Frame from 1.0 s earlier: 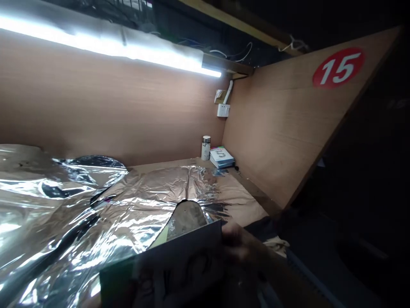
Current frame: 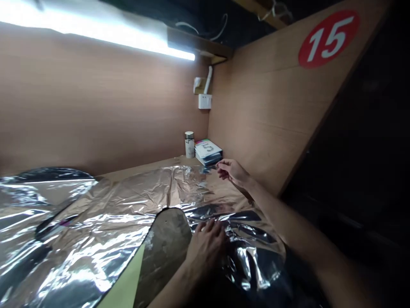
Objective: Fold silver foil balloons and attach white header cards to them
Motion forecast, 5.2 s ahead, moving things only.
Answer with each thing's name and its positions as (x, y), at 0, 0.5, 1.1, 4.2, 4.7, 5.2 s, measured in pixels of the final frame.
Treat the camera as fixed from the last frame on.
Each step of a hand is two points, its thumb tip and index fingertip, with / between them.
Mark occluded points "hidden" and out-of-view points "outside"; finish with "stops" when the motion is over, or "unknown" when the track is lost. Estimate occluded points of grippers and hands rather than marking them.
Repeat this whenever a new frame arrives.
silver foil balloon: (173, 201) (193, 198) (195, 200) (203, 193) (195, 187) (148, 210)
right hand: (217, 164)/(217, 167) (237, 184)/(243, 165) (228, 197)/(229, 186) (224, 178)/(230, 180) (220, 162)/(221, 163) unknown

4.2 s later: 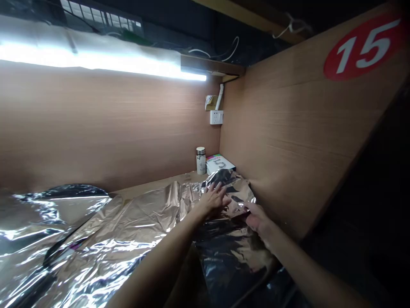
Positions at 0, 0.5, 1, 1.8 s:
silver foil balloon: (215, 214) (204, 207) (146, 239) (145, 226)
left hand: (229, 201)/(226, 193) (230, 228)/(226, 208) (206, 268)/(209, 237) (130, 229)/(133, 215)
right hand: (239, 200)/(246, 202) (234, 183)/(235, 184) unknown

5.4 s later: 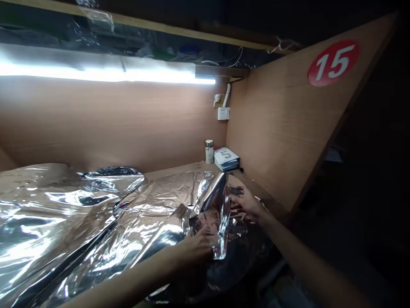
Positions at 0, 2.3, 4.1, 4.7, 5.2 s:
silver foil balloon: (208, 218) (225, 217) (222, 215) (214, 235) (212, 221)
left hand: (210, 265)/(219, 268) (205, 237)/(206, 239) (210, 198)/(211, 192) (194, 274)/(211, 258) (205, 222)/(200, 231)

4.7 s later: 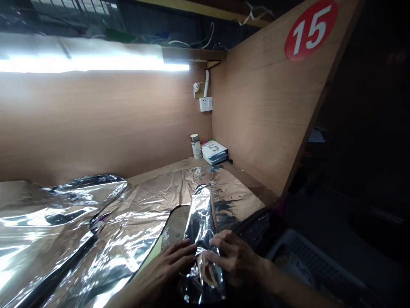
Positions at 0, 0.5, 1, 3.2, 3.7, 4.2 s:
silver foil balloon: (203, 235) (201, 220) (205, 214) hidden hidden hidden
left hand: (183, 282)/(201, 261) (194, 222)/(190, 232) unknown
right hand: (217, 271)/(204, 254) (212, 249)/(200, 232) (219, 204)/(216, 207) unknown

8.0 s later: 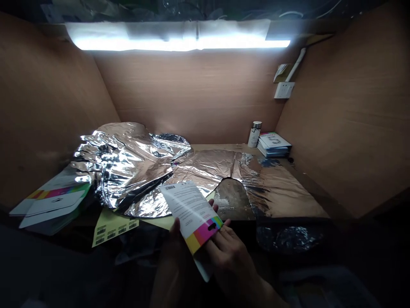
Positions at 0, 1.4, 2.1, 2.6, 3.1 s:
white balloon card package with rainbow stripe: (191, 218) (221, 200) (221, 199) (225, 182) (223, 182)
left hand: (174, 218)/(209, 200) (222, 233)/(220, 222) (216, 208)/(213, 217) (191, 222)/(190, 229) (186, 223)/(185, 223)
right hand: (203, 254)/(194, 238) (236, 225)/(230, 221) (232, 210)/(231, 210) (226, 219)/(230, 194) (211, 209)/(201, 208)

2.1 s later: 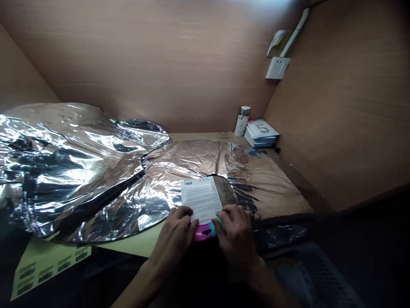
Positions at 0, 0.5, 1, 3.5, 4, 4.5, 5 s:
white balloon card package with rainbow stripe: (202, 207) (207, 183) (204, 184) (235, 290) (269, 136) (260, 127) (266, 126)
silver foil balloon: (202, 160) (202, 160) (202, 160) (202, 160) (202, 160) (202, 160) (223, 166)
left hand: (196, 218)/(192, 229) (160, 249)/(159, 259) (157, 244)/(158, 238) unknown
right hand: (215, 221)/(213, 220) (209, 227)/(212, 197) (190, 219)/(177, 218) outside/(233, 239) (278, 137)/(279, 143) (270, 130)/(270, 131) (312, 193)/(310, 192)

